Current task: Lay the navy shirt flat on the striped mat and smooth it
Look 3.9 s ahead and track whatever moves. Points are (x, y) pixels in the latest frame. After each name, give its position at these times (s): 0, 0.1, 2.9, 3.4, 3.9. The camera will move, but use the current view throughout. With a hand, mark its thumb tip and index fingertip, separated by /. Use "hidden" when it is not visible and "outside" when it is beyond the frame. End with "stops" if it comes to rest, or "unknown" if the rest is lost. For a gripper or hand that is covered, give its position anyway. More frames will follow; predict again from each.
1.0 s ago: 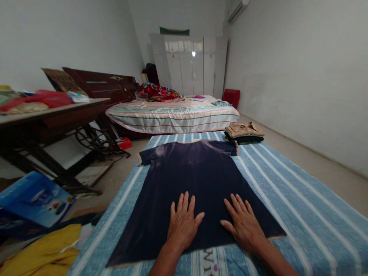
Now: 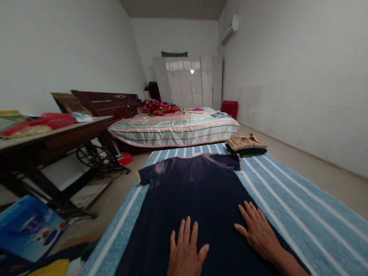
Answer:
right hand: (235, 226)/(239, 207) (235, 225)/(240, 207) (218, 156)/(217, 155) (210, 159)/(213, 158) (222, 166)/(225, 164)

